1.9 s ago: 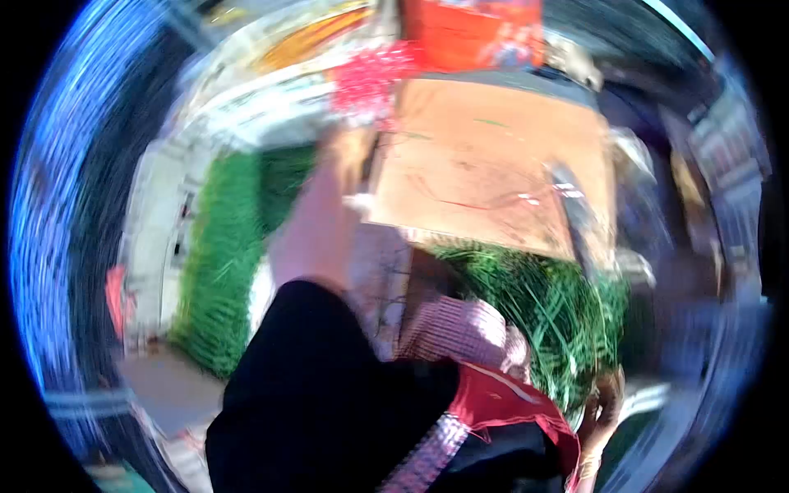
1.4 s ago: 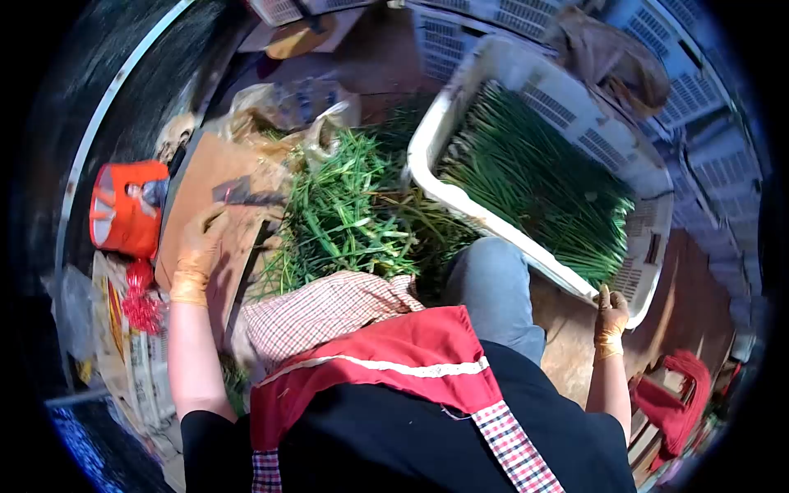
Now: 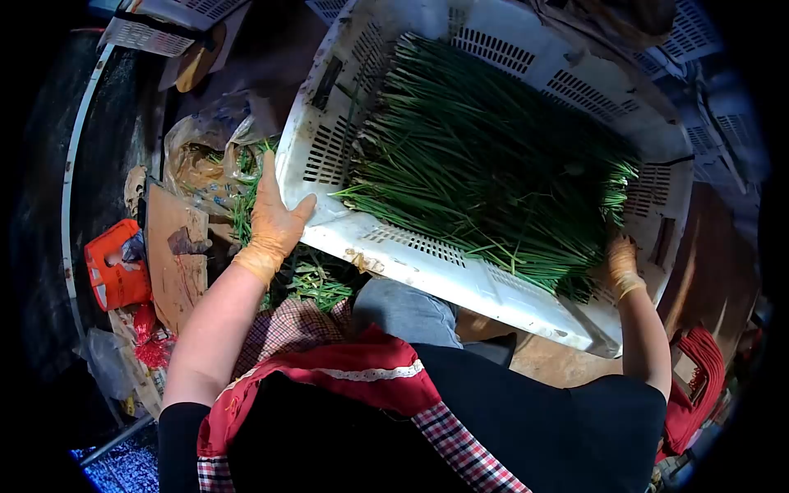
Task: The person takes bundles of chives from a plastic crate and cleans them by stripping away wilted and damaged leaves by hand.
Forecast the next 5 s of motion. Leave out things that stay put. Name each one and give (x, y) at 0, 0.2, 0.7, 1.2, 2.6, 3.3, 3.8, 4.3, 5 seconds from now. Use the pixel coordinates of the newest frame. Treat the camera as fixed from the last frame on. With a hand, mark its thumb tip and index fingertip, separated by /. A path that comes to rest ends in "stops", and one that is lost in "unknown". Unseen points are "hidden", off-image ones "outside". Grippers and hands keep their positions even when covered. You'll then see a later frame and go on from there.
white plastic crate: (487, 173) (490, 170) (490, 173) (492, 178) (470, 164) stops
bundle of green chives: hidden (541, 241) (543, 239) (545, 234) (485, 213) (175, 206) (138, 306) (150, 315) (119, 279)
left hand: (307, 199)/(270, 153) (311, 197)/(269, 151) (307, 196)/(270, 153) (312, 198)/(267, 154) (500, 230)/(503, 239) (238, 393)/(242, 353) (139, 384)/(114, 345) (129, 419)/(115, 373) (49, 373)/(49, 351)
right hand: (595, 273)/(614, 211) (590, 284)/(607, 226) (596, 274)/(604, 223) (609, 245)/(604, 203) (512, 185)/(470, 213) (180, 376)/(172, 314) (157, 405)/(141, 369) (133, 358)/(122, 334) (205, 300)/(178, 267)

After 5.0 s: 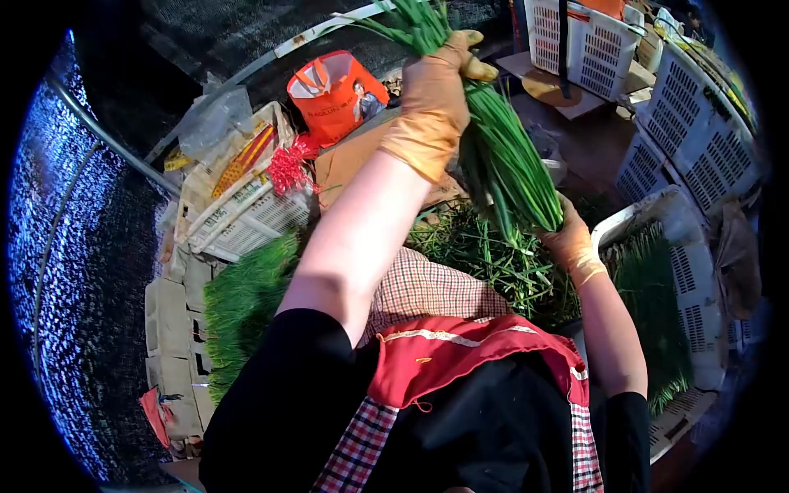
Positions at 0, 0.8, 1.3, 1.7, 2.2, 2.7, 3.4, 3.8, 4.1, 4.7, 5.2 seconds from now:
bundle of green chives: (493, 129) (471, 98) (415, 284) (410, 284) (398, 286) (393, 285) (383, 284) (384, 283) (388, 284) (382, 287) (406, 287)
left hand: (464, 30)/(478, 39) (424, 5)/(433, 9) (331, 266)/(333, 256) (321, 265)/(329, 259) (315, 264)/(326, 256) (321, 264)/(329, 256) (324, 264)/(330, 253) (319, 262)/(326, 258) (318, 264)/(329, 255) (316, 264)/(327, 255) (318, 271)/(325, 261)
right hand: (544, 227)/(554, 195) (536, 242)/(525, 252) (504, 248)/(499, 242) (478, 267)/(475, 249) (551, 204)/(545, 209) (437, 273)/(449, 268) (410, 272)/(406, 262) (514, 238)/(511, 238) (592, 221)/(586, 219) (466, 262)/(464, 254) (550, 212)/(548, 218)

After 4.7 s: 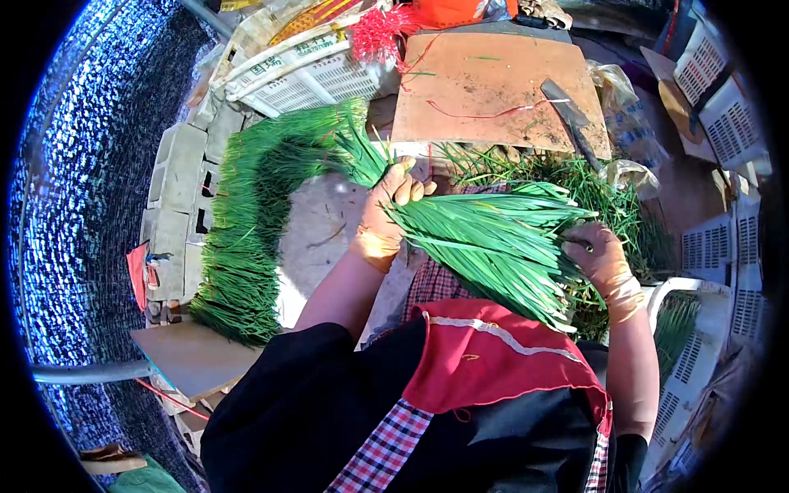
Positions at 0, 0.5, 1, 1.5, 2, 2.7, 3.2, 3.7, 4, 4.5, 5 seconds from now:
bundle of green chives: (469, 232) (486, 236) stops
left hand: (394, 166)/(411, 159) (388, 173)/(403, 163) (391, 165)/(407, 168) (393, 168)/(405, 163) (391, 171)/(406, 163) (388, 172)/(403, 164) (408, 187)/(407, 175) (403, 186)/(401, 165) (397, 187)/(402, 172) (393, 183)/(405, 177) (398, 177)/(411, 175)
right hand: (568, 249)/(569, 238) (660, 249)/(655, 252) (611, 225)/(602, 203) (588, 241)/(585, 234) (710, 320)/(706, 309) (575, 226)/(570, 221) (598, 226)/(608, 203) (636, 243)/(634, 235) (584, 270)/(575, 270) (611, 261)/(610, 256) (591, 250)/(591, 238)

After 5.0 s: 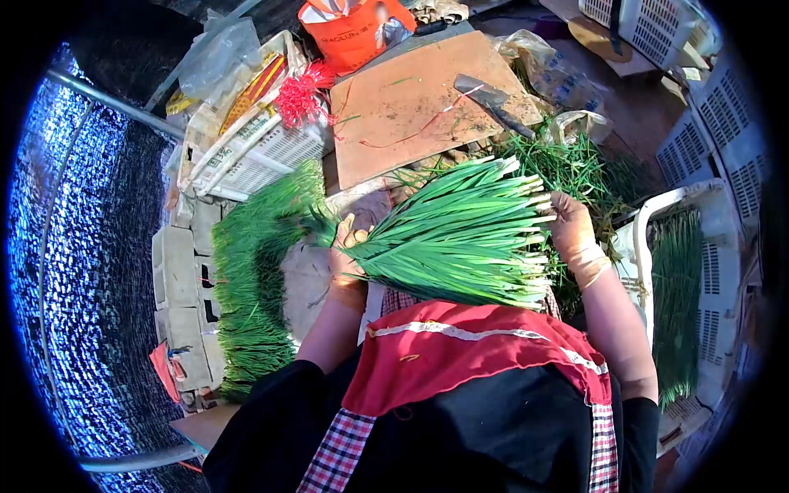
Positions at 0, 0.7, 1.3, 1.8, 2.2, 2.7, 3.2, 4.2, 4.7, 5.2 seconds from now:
left hand: (341, 219)/(352, 213) (348, 220)/(354, 212) (345, 223)/(356, 216) (352, 219)/(364, 218) (350, 218)/(363, 215) (357, 228)/(357, 213) (348, 226)/(355, 214) (341, 225)/(351, 219) stops
right hand: (539, 212)/(533, 201) (533, 205)/(529, 205) (535, 201)/(532, 198) (536, 221)/(534, 215) (603, 215)/(618, 220) (544, 235)/(546, 234) (576, 247)/(570, 242) (535, 288)/(536, 278) (547, 273)/(544, 273) (639, 232)/(652, 219)

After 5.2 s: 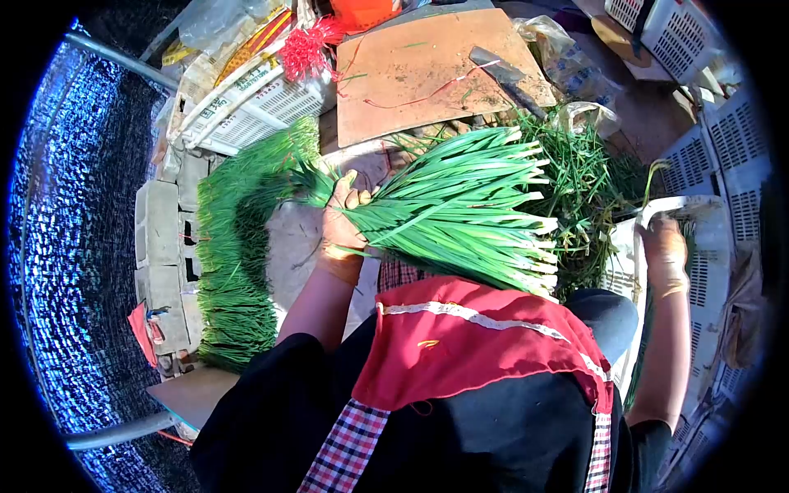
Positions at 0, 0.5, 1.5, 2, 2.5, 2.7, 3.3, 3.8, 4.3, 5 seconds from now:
bundle of green chives: (446, 212) (444, 212) (448, 213) (446, 212) (449, 215) (449, 214) (448, 213) (446, 212) (445, 210) (424, 161)
left hand: (344, 177)/(352, 172) (347, 186)/(357, 173) (363, 191)/(361, 170) (346, 193)/(348, 176) (342, 188)/(350, 178) (342, 189)/(349, 178) (342, 185)/(355, 176) (342, 189)/(352, 181) (343, 187)/(357, 180) (356, 61)/(375, 57)
right hand: (643, 230)/(655, 220) (565, 225)/(564, 210) (553, 268)/(540, 257) (593, 259)/(595, 248) (651, 243)/(649, 244) (636, 252)/(635, 256) (633, 213)/(640, 219) (615, 201)/(615, 182) (546, 239)/(539, 225) (591, 208)/(583, 206)

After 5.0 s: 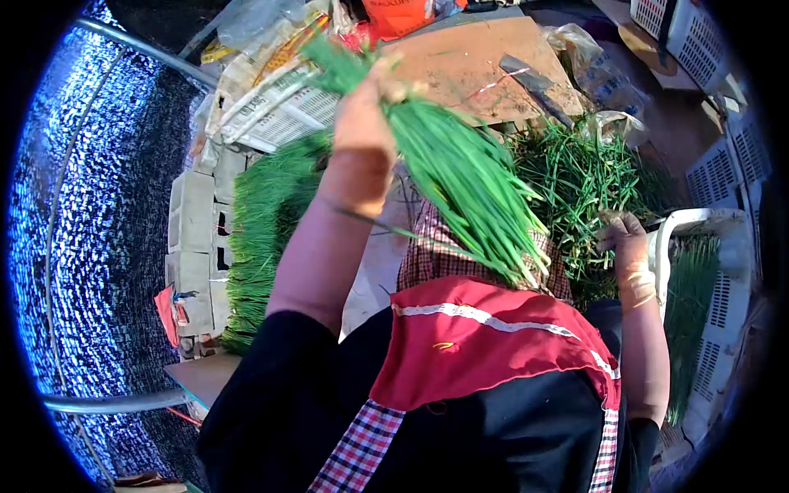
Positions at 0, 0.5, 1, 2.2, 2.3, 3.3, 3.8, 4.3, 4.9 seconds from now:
bundle of green chives: (444, 160) (574, 38) (579, 41) (600, 56) (598, 53) (565, 22) (618, 43) (661, 124) (449, 193)
left hand: (381, 67)/(399, 63) outside unknown
right hand: (611, 216)/(604, 213) (597, 171)/(616, 143) (596, 210)/(601, 193) (618, 190)/(623, 177) (621, 188)/(624, 181) (606, 157)/(605, 147) (650, 102)/(699, 57) (626, 132)/(606, 77) (547, 239)/(534, 205)

